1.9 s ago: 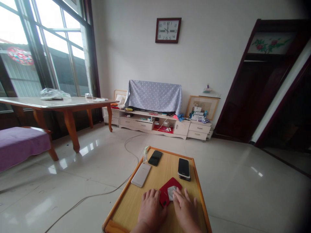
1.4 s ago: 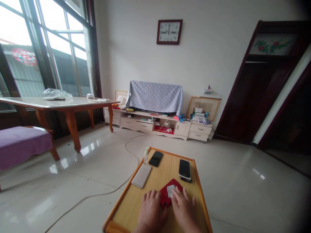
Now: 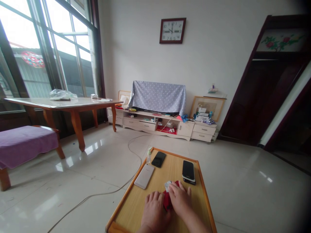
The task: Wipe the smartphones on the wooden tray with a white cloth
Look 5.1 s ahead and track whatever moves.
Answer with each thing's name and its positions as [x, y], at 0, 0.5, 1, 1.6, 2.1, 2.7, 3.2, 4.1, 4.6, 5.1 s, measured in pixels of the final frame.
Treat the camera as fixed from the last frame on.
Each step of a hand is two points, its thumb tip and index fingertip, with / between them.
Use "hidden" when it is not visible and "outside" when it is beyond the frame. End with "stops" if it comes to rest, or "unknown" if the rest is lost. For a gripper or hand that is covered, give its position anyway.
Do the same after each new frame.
white cloth: [168, 186] [162, 189] [163, 192] [169, 191] [171, 191] [176, 193] [177, 198] [173, 198] [176, 197] [184, 194]
left hand: [169, 208]/[168, 199] [169, 207]/[168, 196] [169, 207]/[168, 200] [168, 208]/[167, 200] [169, 208]/[167, 201] [169, 210]/[167, 201] [168, 209]/[168, 197] [170, 208]/[169, 196] [170, 208]/[169, 193] [171, 206]/[171, 192]
right hand: [170, 188]/[167, 186] [166, 191]/[163, 189] [167, 196]/[165, 191] [171, 196]/[169, 191] [173, 198]/[171, 192] [177, 201]/[176, 194] [179, 208]/[175, 199] [177, 206]/[173, 196] [181, 205]/[176, 196] [190, 197]/[185, 196]

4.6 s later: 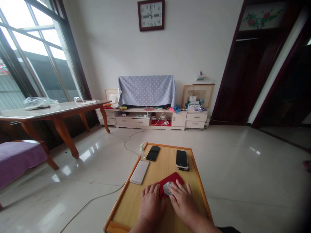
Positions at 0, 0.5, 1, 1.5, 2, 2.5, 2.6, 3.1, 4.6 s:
red smartphone: [169, 185] [169, 184] [169, 183] [167, 179] [166, 175] [158, 175] [158, 172] [172, 160] [183, 156]
white cloth: [168, 188] [176, 183] [184, 175] [186, 176] [184, 177] [184, 184] [183, 188] [186, 183] hidden
right hand: [173, 195]/[168, 187] [181, 185]/[176, 185] [187, 175]/[187, 179] [187, 175]/[186, 178] [186, 177]/[187, 182] [183, 178]/[185, 184] [181, 181]/[183, 186] [183, 172]/[179, 175] unknown

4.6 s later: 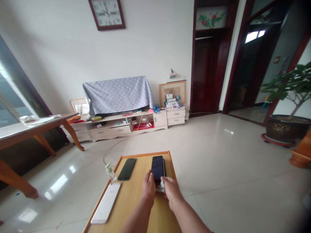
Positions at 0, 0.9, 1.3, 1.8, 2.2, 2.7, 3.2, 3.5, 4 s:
white cloth: hidden [163, 186] [162, 189] [163, 190] [156, 199] [150, 204] [149, 210] [147, 220] outside
black smartphone: [127, 169] [127, 169] [127, 169] [127, 169] [127, 169] [129, 170] [134, 181] [135, 198] [139, 226]
left hand: [153, 173]/[151, 170] [153, 173]/[152, 169] [154, 173]/[153, 169] [150, 176]/[149, 173] [138, 180]/[134, 174] [139, 181]/[134, 176] [144, 204]/[141, 193] outside/[140, 220] outside

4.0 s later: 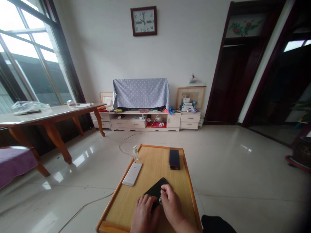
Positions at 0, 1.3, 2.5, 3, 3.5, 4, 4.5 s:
white cloth: [161, 200] [154, 208] [154, 210] [155, 205] [156, 200] [147, 206] [148, 207]
black smartphone: [156, 192] [157, 194] hidden hidden [157, 203] stops
left hand: [158, 208]/[159, 204] [148, 211]/[148, 199] unknown
right hand: [162, 190]/[162, 188] [159, 208]/[155, 208] [156, 207]/[155, 208] unknown

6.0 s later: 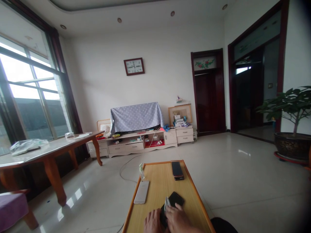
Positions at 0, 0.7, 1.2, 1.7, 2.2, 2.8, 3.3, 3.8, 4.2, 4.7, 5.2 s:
white cloth: [167, 203] [174, 197] [176, 194] [175, 196] [173, 197] [163, 204] [164, 200] [166, 196] [170, 194] [175, 191] [165, 201]
right hand: [168, 219]/[162, 216] [171, 207]/[168, 210] [172, 203]/[169, 203] [171, 204]/[168, 205] [169, 206]/[166, 207] [162, 216]/[157, 214] [163, 211]/[160, 212] [164, 207]/[162, 211] [166, 204]/[165, 204] [171, 202]/[169, 199] [165, 216]/[160, 209]

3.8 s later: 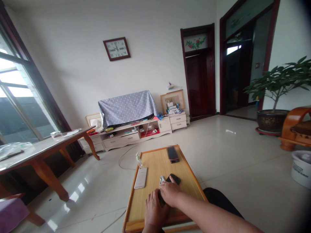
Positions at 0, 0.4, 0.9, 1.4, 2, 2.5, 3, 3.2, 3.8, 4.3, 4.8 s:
white cloth: [162, 180] [166, 177] [171, 174] [162, 184] [164, 185] [165, 185] [167, 186] [174, 179] [171, 185] [174, 183] [175, 181]
right hand: [161, 190]/[160, 193] [163, 187]/[162, 187] [167, 184]/[165, 182] [162, 197]/[158, 192] [163, 193]/[160, 192] [165, 194]/[161, 194] [168, 196]/[163, 197] [171, 188]/[168, 188] [171, 198]/[167, 195] [173, 195]/[170, 192] [173, 192]/[171, 191]

